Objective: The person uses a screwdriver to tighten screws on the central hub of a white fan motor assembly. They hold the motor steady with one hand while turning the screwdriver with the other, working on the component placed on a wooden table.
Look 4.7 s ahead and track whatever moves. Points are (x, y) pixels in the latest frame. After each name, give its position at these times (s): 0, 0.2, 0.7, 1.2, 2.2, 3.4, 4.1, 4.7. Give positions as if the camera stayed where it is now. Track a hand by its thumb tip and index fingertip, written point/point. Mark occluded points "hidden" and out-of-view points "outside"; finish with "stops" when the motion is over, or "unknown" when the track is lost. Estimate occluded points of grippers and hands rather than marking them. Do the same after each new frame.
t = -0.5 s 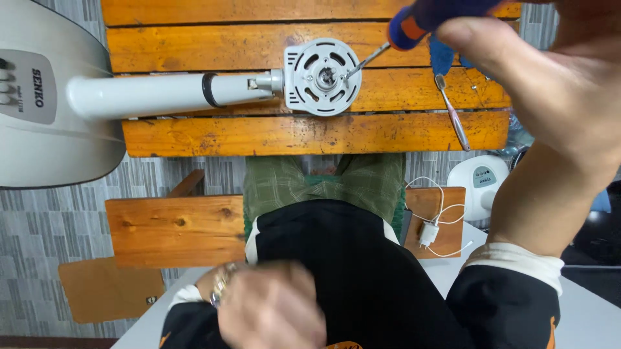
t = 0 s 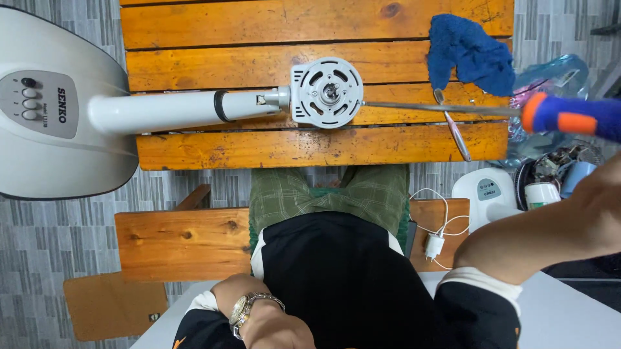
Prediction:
blue and orange long screwdriver: hidden hidden (551, 158) (506, 160) (359, 194) (306, 175) (301, 170) (365, 172)
small silver screw: hidden hidden (336, 140) (318, 138) hidden (179, 165) (143, 145) (165, 184)

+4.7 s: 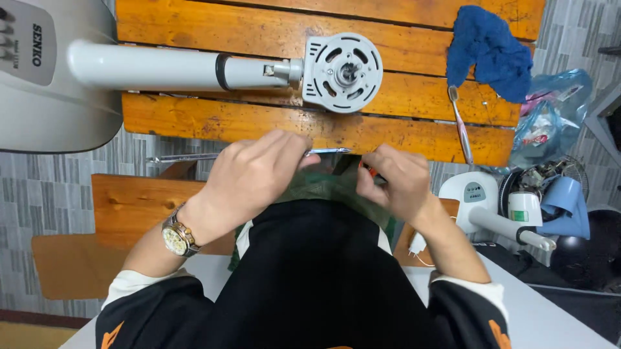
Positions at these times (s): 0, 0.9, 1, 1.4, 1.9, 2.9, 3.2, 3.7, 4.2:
blue and orange long screwdriver: (370, 171) (349, 186) (350, 187) (346, 190) (350, 197) (364, 196) (353, 185) (355, 190) (355, 189)
small silver screw: (149, 160) (119, 174) (120, 174) (134, 186) (149, 182) (228, 117) (237, 110) (262, 90) (257, 87)
left hand: (318, 157)/(301, 153) (311, 185)/(297, 196) (310, 187)/(298, 197) (318, 190)/(307, 202) (326, 190)/(316, 200) (356, 187)/(365, 175) (346, 133)/(340, 112) (257, 88)/(275, 84) (256, 93)/(272, 88)
right hand: (360, 166)/(363, 160) (347, 186)/(360, 179) (349, 184)/(359, 179) (345, 192)/(358, 182) (339, 193)/(349, 182) (346, 193)/(365, 181) (351, 192)/(364, 178) (352, 195)/(367, 185) (352, 196)/(368, 184)

